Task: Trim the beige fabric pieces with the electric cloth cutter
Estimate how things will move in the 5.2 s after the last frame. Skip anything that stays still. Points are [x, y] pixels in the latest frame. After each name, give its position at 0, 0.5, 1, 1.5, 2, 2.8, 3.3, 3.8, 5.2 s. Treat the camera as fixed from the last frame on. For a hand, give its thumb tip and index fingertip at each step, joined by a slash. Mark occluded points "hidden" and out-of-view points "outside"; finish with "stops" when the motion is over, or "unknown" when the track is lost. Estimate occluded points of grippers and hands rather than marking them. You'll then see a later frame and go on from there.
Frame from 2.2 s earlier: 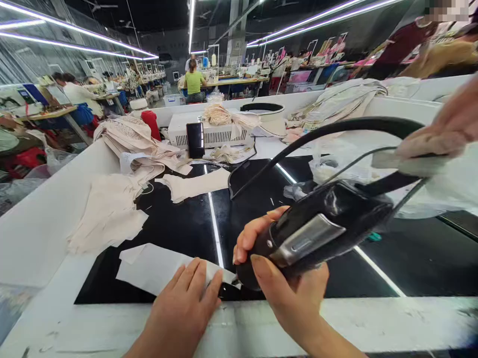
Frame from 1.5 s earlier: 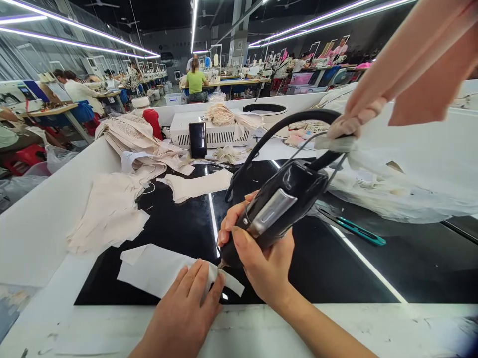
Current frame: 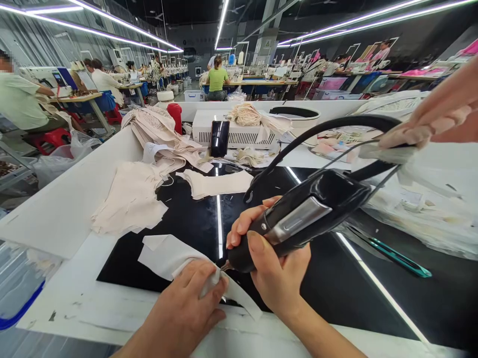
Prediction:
black electric cloth cutter: [297, 219] [277, 213] [337, 223] [365, 243] [361, 248] [357, 236] [340, 231] [326, 226] [350, 236]
pale beige fabric piece: [190, 265] [194, 266] [192, 268] [197, 270] [191, 266] [188, 263] [189, 267] [190, 270] [213, 278]
left hand: [219, 301]/[227, 279] [208, 280]/[222, 273] [210, 266]/[213, 252] [207, 265]/[209, 251] [233, 295]/[243, 291] [214, 286]/[231, 279] [219, 290]/[235, 286] [220, 292]/[237, 287] [214, 288]/[225, 280]
right hand: [245, 225]/[268, 218] [239, 219]/[256, 205] [287, 224]/[304, 205] [299, 247]/[314, 227] [293, 253]/[310, 233] [285, 246]/[302, 217] [277, 241]/[294, 214] [268, 231]/[287, 211] [276, 248]/[293, 219]

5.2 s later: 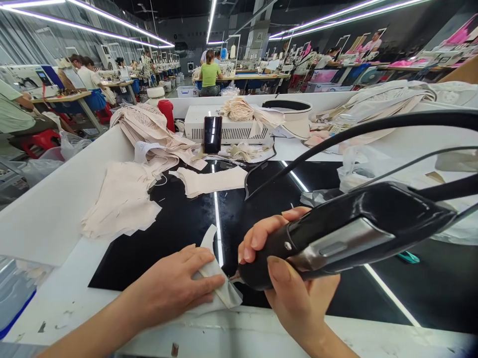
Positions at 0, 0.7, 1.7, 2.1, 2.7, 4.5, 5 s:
black electric cloth cutter: [344, 235] [315, 218] [310, 223] [309, 220] [284, 207] hidden hidden
pale beige fabric piece: [209, 278] [212, 280] [192, 298] [192, 298] [195, 296] [201, 279] [197, 292]
teal-handled thread snips: [405, 257] [405, 257] [405, 257] [405, 257] [405, 257] [373, 241] [343, 255]
left hand: [211, 289]/[222, 280] [213, 292]/[224, 281] [201, 264]/[214, 261] [199, 271]/[213, 268] [200, 271]/[216, 267] [204, 258]/[199, 262] [222, 281]/[214, 275]
right hand: [268, 250]/[286, 218] [256, 232]/[273, 205] [234, 232]/[263, 214] [237, 227]/[266, 207] [228, 213]/[253, 200] [367, 236]/[360, 239] unknown

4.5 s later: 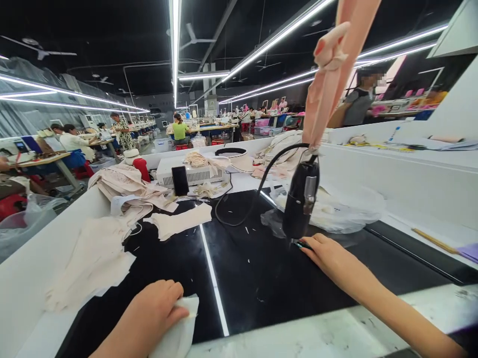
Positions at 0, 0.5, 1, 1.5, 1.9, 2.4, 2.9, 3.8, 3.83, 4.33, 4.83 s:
pale beige fabric piece: [178, 328] [169, 335] [170, 340] [171, 353] [170, 357] [170, 357] [170, 357] outside outside outside outside
teal-handled thread snips: [305, 246] [284, 260] [253, 282] [202, 318] [194, 325] [194, 325] [196, 326] [192, 326] [192, 326] [191, 331] [190, 332]
left hand: [180, 301]/[175, 308] [190, 313]/[186, 313] [192, 306]/[190, 321] [194, 328]/[195, 340] [193, 334]/[197, 343] [191, 333]/[200, 339] [193, 333]/[202, 332] [195, 332]/[201, 346] [196, 331]/[201, 347] [195, 338]/outside [195, 344]/outside

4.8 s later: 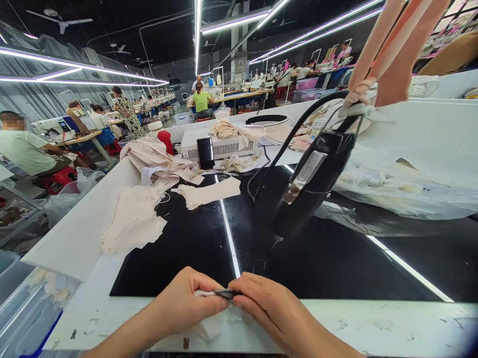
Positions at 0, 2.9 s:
pale beige fabric piece: [209, 314] [207, 265]
teal-handled thread snips: [227, 293] [341, 228]
left hand: [229, 302]/[224, 321] [194, 245]/[192, 250]

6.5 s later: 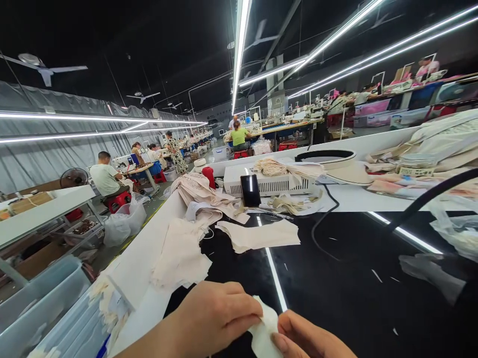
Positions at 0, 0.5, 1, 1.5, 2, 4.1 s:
pale beige fabric piece: [265, 333] [269, 331] [250, 346] [245, 355] [238, 347] [259, 309]
left hand: [256, 314]/[263, 319] [264, 336]/[255, 312] [261, 312]/[246, 320] [259, 307]/[248, 321] [246, 291]/[241, 309] outside/[288, 343]

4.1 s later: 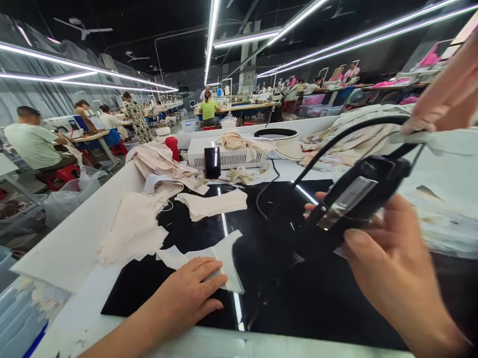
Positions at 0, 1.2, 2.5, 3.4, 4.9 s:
black electric cloth cutter: hidden [321, 249] [313, 245] [311, 244] [299, 242]
left hand: [220, 303]/[228, 281] [238, 302]/[241, 309] [228, 303]/[240, 303] [229, 306]/[238, 301] [230, 307]/[238, 300]

